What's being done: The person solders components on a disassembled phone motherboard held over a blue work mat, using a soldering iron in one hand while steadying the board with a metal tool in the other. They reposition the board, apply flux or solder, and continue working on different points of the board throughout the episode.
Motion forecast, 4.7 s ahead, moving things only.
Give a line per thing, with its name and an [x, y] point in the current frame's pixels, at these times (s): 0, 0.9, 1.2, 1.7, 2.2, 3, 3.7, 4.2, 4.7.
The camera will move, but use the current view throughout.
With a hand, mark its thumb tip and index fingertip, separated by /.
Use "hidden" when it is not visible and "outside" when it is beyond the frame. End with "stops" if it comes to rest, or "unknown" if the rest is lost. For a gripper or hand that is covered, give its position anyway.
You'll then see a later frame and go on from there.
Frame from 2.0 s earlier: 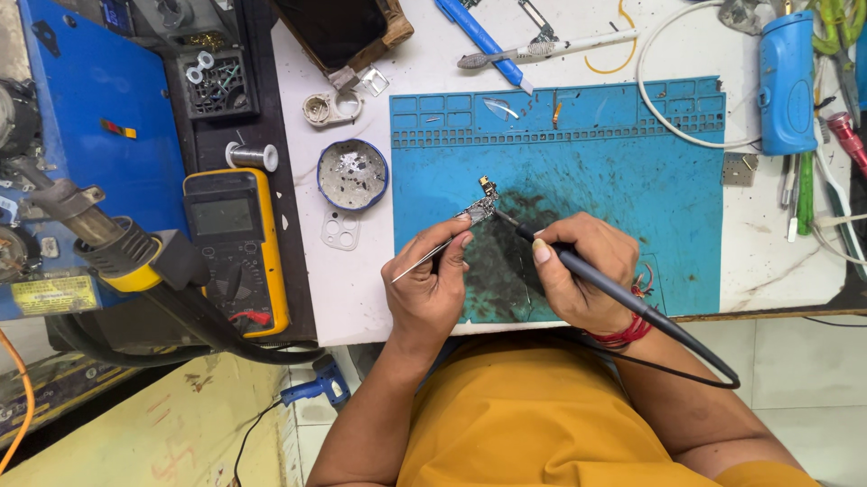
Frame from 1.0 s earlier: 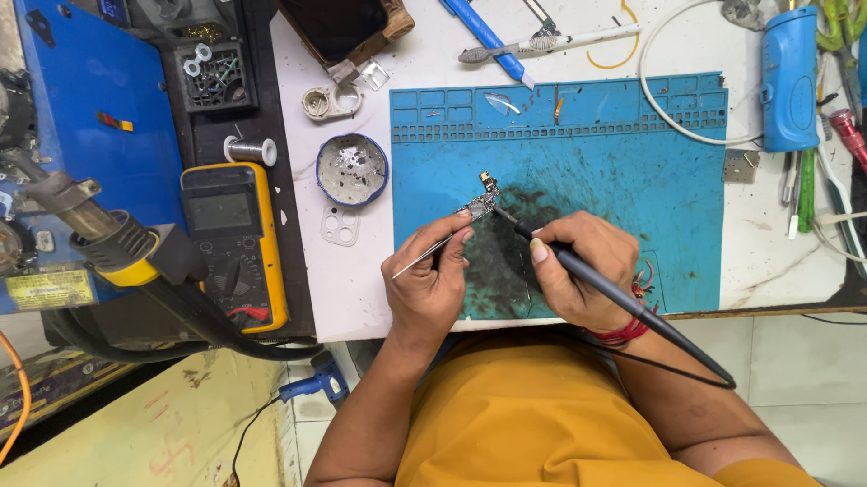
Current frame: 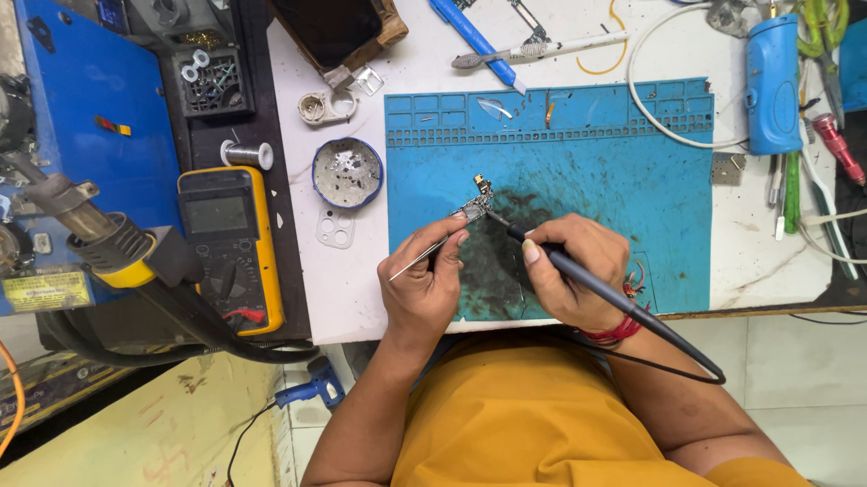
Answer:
metal tweezers: [425, 254] [406, 238] [412, 241] [405, 242] [420, 249] [427, 251] [434, 255] stops
small phone motherboard: [473, 210] [472, 212] [473, 215] [475, 221] [483, 230] stops
left hand: [463, 232]/[461, 218] [445, 224]/[442, 214] [452, 228]/[445, 219] [447, 224]/[439, 217] [464, 232]/[457, 223] [468, 234]/[464, 226] [471, 236]/[470, 223] stops

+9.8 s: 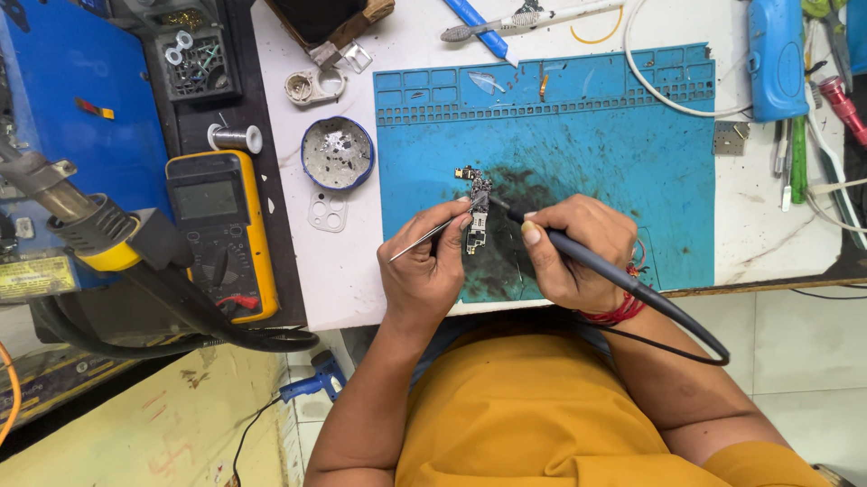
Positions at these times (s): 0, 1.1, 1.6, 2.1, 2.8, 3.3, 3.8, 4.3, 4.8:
black soldering iron: [580, 253] [581, 251] [583, 251] [577, 247] [565, 276] [590, 262] [577, 264] [578, 263] [581, 258]
right hand: [529, 220]/[535, 223] [527, 218]/[535, 221] [529, 216]/[536, 222] [536, 212]/[545, 205] [518, 244]/[529, 245] [539, 223]/[545, 222] [531, 228]/[535, 232] [530, 228]/[536, 230] [536, 222]/[542, 227]

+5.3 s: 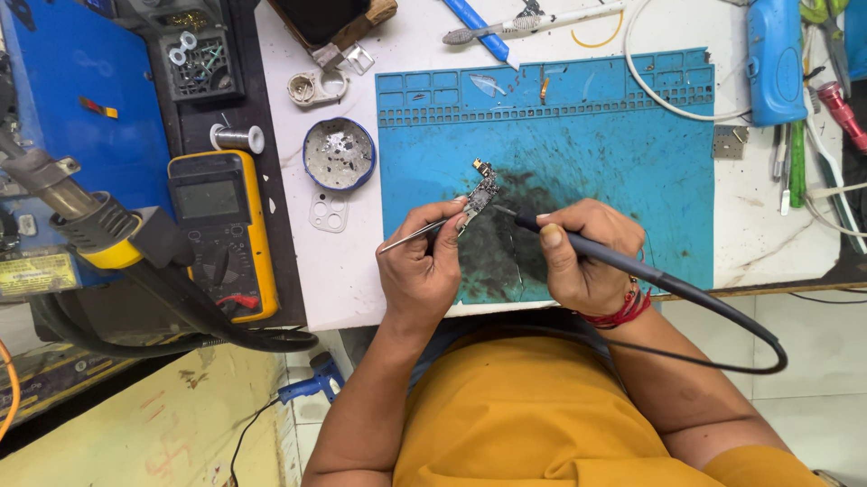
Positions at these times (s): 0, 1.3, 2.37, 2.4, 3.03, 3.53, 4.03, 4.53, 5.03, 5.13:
black soldering iron: [604, 254] [585, 254] stops

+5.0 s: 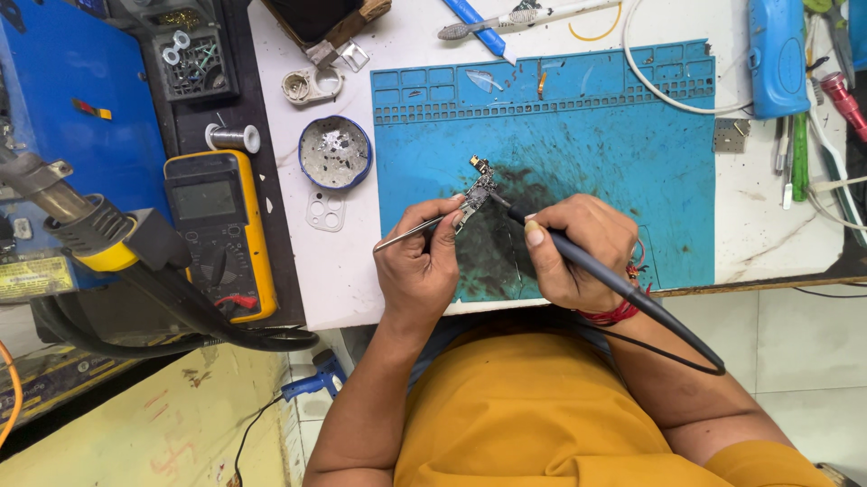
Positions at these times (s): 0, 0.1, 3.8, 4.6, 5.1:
black soldering iron: [578, 256] [580, 252] [431, 9] [611, 213] [603, 219]
metal tweezers: [413, 230] [413, 230] [363, 248] [409, 205] [411, 206]
left hand: [456, 210]/[453, 199] [456, 212]/[453, 199] [397, 231]/[392, 222] [444, 198]/[437, 190] [446, 197]/[442, 195]
right hand: [533, 221]/[540, 226] [536, 217]/[542, 221] [364, 0]/outside [552, 202]/[554, 204] [538, 208]/[544, 212]

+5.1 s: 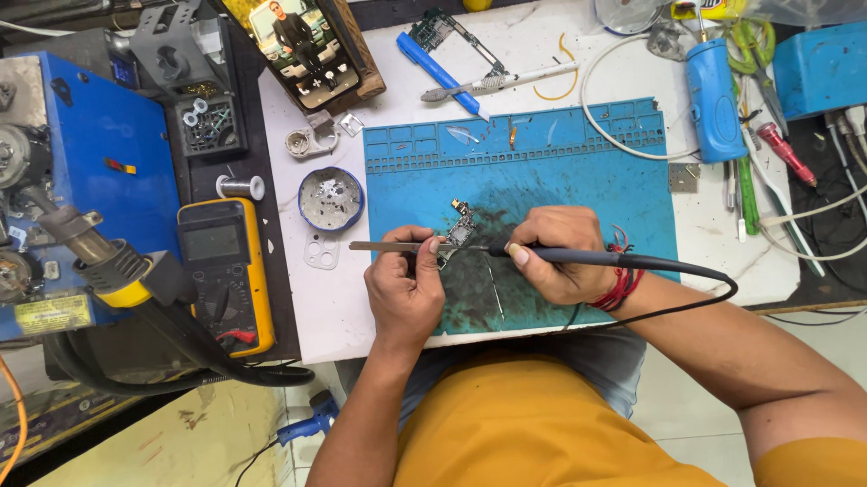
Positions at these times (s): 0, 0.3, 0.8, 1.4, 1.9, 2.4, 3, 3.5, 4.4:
black soldering iron: [574, 256] [571, 255] [573, 257] [568, 258] [550, 247] [493, 241] [531, 234] [526, 235] [564, 257]
metal tweezers: [401, 246] [403, 245] [403, 245] [395, 248] [375, 254] [365, 250] [393, 253] stops
left hand: [433, 238]/[429, 237] [435, 237]/[430, 236] [434, 237]/[431, 235] [427, 237]/[422, 234] [409, 241]/[402, 236] [398, 237]/[391, 231] [429, 238]/[423, 237] stops
right hand: [515, 247]/[521, 251] [514, 246]/[520, 250] [517, 248]/[523, 250] [512, 246]/[515, 248] [508, 235]/[498, 218] [471, 254]/[461, 222] [495, 234]/[490, 217] [494, 255]/[502, 207] [505, 253]/[507, 247]

